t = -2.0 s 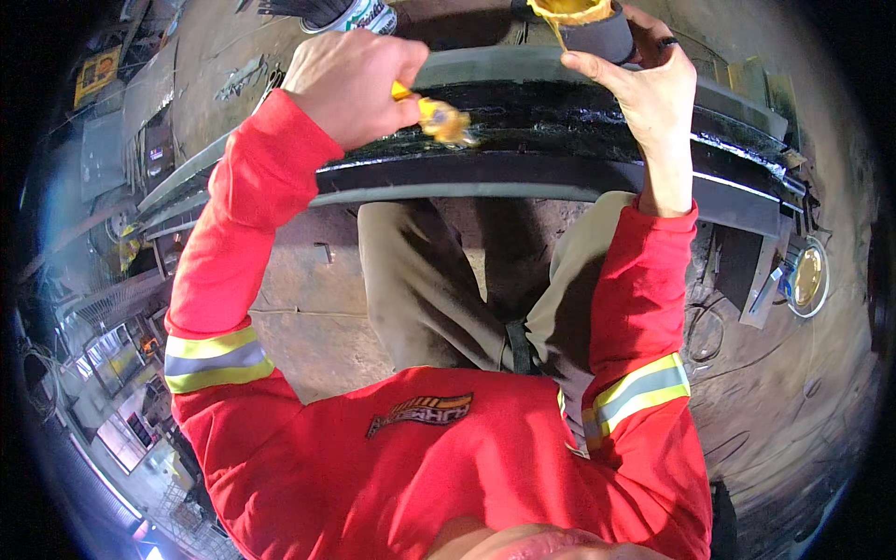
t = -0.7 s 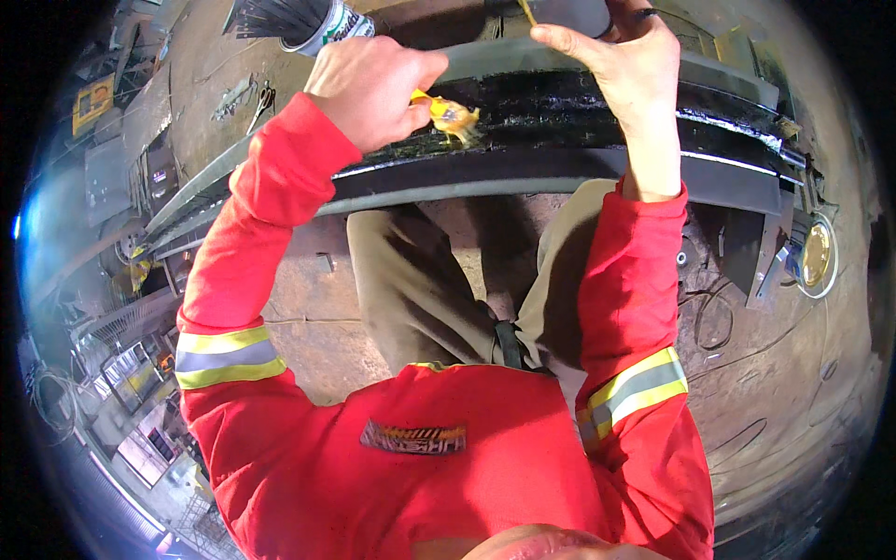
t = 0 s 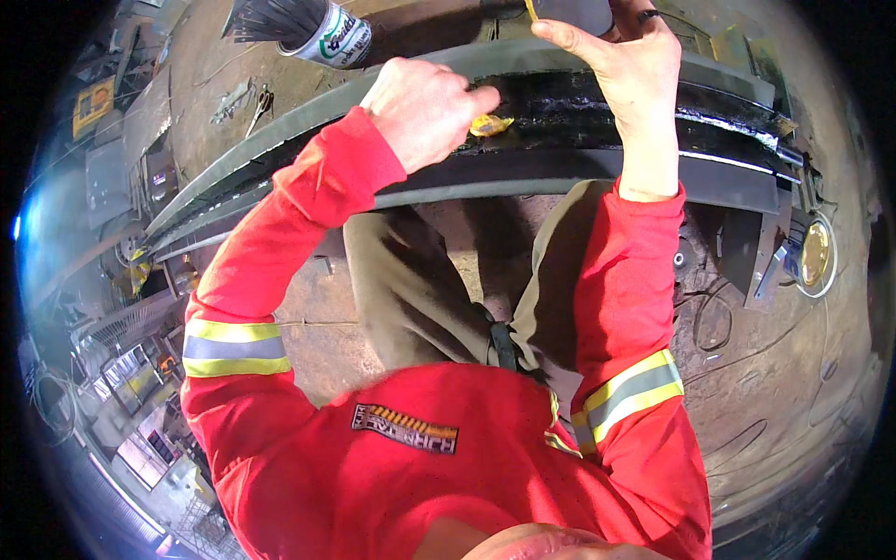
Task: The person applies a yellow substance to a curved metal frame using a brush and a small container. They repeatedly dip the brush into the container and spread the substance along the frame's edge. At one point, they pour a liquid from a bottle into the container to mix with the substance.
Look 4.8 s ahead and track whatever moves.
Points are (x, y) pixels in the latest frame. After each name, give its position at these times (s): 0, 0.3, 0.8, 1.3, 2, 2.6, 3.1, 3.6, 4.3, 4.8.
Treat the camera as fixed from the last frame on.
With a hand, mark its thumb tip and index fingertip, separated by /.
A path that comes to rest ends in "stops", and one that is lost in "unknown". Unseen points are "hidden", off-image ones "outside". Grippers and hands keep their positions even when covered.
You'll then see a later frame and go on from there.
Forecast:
yellow-handled paintbrush: (483, 125) (466, 94) (452, 108) (414, 172) (413, 126) (308, 142) (276, 176) (262, 189) (313, 147) (315, 155)
small gray cup of yellow grease: (571, 11) (576, 13) (577, 14) (574, 16) outside outside outside outside outside outside
left hand: (456, 117)/(458, 102) (450, 99)/(432, 86) (439, 107)/(423, 97) (380, 179)/(368, 166) (390, 129)/(371, 121) (294, 146)/(277, 143) (259, 175)/(260, 167) (246, 188)/(248, 174) (305, 144)/(285, 137) (301, 156)/(279, 150)
right hand: (537, 22)/outside (543, 18)/outside (544, 17)/outside (539, 23)/outside (532, 28)/outside (544, 30)/outside (559, 30)/outside (571, 32)/outside (562, 32)/outside (547, 26)/outside

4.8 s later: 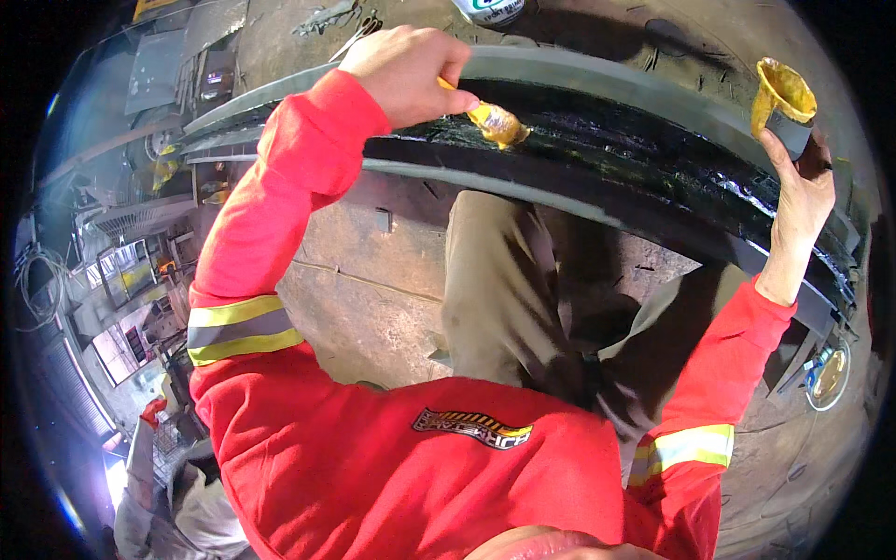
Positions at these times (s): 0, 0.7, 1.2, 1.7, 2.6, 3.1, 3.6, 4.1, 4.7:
yellow-handled paintbrush: (480, 112) (393, 175) (578, 212) (497, 177) (665, 177) (648, 178) (285, 199) hidden hidden
small gray cup of yellow grease: (784, 106) (785, 101) (761, 98) (775, 261) (848, 187) (841, 190) (570, 134) (259, 163) (210, 184)
left hand: (461, 106)/(433, 86) (390, 197)/(375, 206) (558, 224)/(538, 229) (484, 198)/(463, 201) (649, 187)/(648, 164) (629, 164)/(624, 136) (250, 229)/(241, 214) (186, 232)/(172, 233) (166, 230)/(157, 238)
right hand: (766, 126)/(800, 112) (760, 122)/(792, 104) (735, 124)/(771, 96) (747, 294)/(822, 201) (824, 197)/(853, 164) (809, 211)/(846, 173) (551, 180)/(583, 96) (278, 188)/(241, 143) (234, 200)/(190, 171)

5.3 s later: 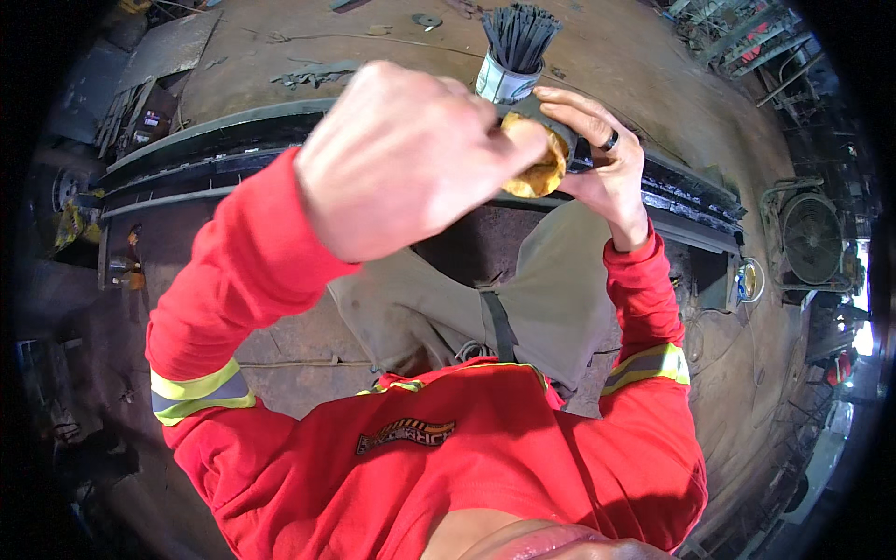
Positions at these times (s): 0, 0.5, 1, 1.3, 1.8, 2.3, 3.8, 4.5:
yellow-handled paintbrush: hidden hidden (474, 174) (482, 167) (463, 171) (389, 99) (430, 133) (361, 127)
small gray cup of yellow grease: (536, 150) (548, 126) (511, 170) (516, 160) (518, 159) (572, 108) (599, 83) (600, 80)
left hand: (480, 163)/(486, 145) (488, 172)/(502, 164) (473, 180)/(456, 170) (469, 167)/(444, 174) (434, 180)/(414, 188) (348, 115)/(356, 117) (419, 127)/(402, 113) (355, 116)/(348, 105)
right hand: (541, 174)/(547, 110) (549, 164)/(550, 103) (525, 192)/(517, 139) (516, 182)/(526, 132) (513, 184)/(532, 135) (558, 129)/(585, 100) (583, 98)/(607, 82) (584, 95)/(606, 81)

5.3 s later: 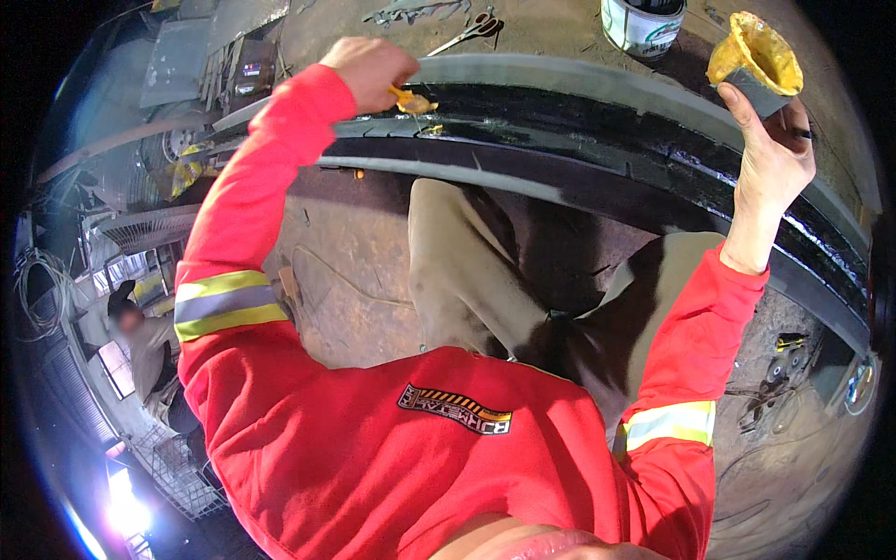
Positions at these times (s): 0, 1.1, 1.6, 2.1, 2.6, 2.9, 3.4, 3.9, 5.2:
yellow-handled paintbrush: (407, 99) (432, 106) (524, 125) (505, 120) (504, 116) (544, 125) (487, 130) (290, 141) hidden
small gray cup of yellow grease: (756, 64) (766, 71) (765, 73) (765, 72) (765, 78) (759, 73) (761, 91) (635, 114) (587, 136)
left hand: (393, 102)/(393, 86) (435, 101)/(419, 75) (517, 114)/(492, 93) (495, 113)/(485, 87) (492, 106)/(474, 83) (553, 116)/(539, 92) (464, 120)/(438, 107) (236, 192)/(228, 154) (468, 261)/(467, 238)
right hand: (726, 87)/(766, 70) (736, 89)/(772, 75) (739, 91)/(776, 77) (737, 90)/(771, 74) (739, 90)/(771, 74) (734, 89)/(768, 70) (727, 118)/(758, 81) (632, 149)/(664, 60) (560, 178)/(587, 116)

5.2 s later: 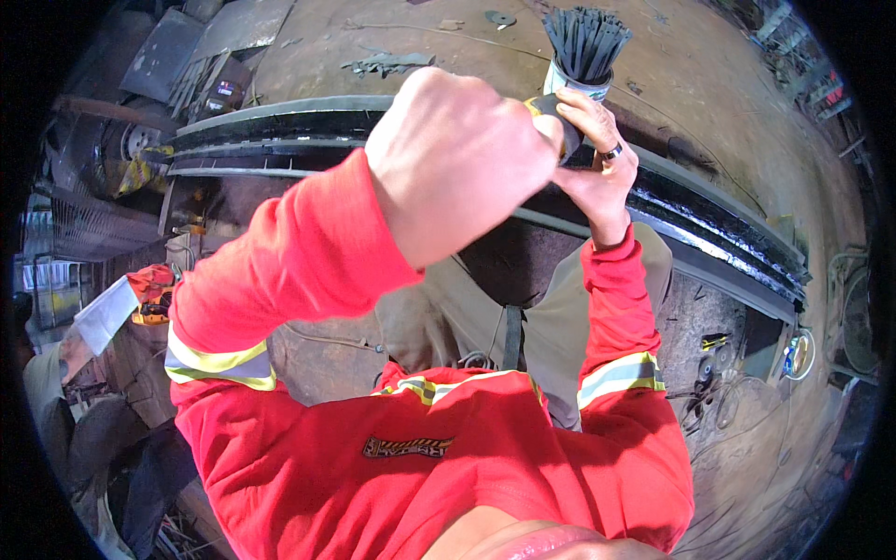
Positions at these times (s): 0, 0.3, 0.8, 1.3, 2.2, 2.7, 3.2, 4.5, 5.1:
yellow-handled paintbrush: hidden (497, 147) (514, 134) (441, 84) (455, 124) (486, 142) (549, 147) (529, 169) (490, 150)
small gray cup of yellow grease: (554, 123) (534, 137) (560, 118) (605, 96) (631, 101) (641, 108) (648, 115) stops
left hand: (505, 158)/(514, 135) (500, 154)/(481, 135) (485, 147)/(474, 155) (387, 109)/(396, 115) (435, 115)/(430, 105) (479, 124)/(467, 111) (540, 138)/(544, 127) (498, 183)/(513, 176) (486, 149)/(479, 133)
right hand: (532, 156)/(559, 107) (525, 157)/(556, 110) (538, 137)/(588, 94) (585, 113)/(621, 95) (612, 114)/(647, 94) (621, 116)/(651, 98) (629, 118)/(664, 104) (639, 115)/(669, 103) (637, 113)/(668, 103)

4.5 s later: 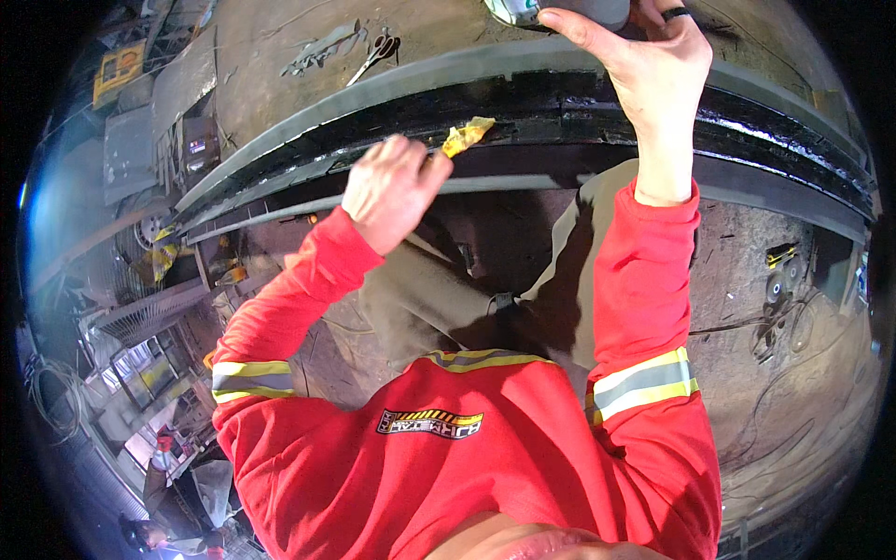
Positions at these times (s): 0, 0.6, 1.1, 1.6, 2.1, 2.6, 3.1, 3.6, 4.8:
yellow-handled paintbrush: (456, 141) (401, 140) (454, 91) (436, 118) (515, 111) (483, 110) (527, 127) (538, 124) (503, 122)
small gray cup of yellow grease: (585, 8) (586, 5) (596, 9) (601, 8) (607, 12) (624, 17) (622, 15) hidden hidden
left hand: (424, 177)/(437, 163) (395, 142)/(380, 127) (430, 84)/(406, 83) (422, 114)/(407, 100) (497, 109)/(496, 96) (463, 103)/(448, 106) (505, 120)/(496, 114) (521, 117)/(514, 105) (485, 131)/(481, 116)
right hand: (550, 13)/outside (548, 12)/outside (560, 9)/outside (565, 10)/outside (568, 6)/outside (587, 2)/outside outside (591, 3)/outside outside

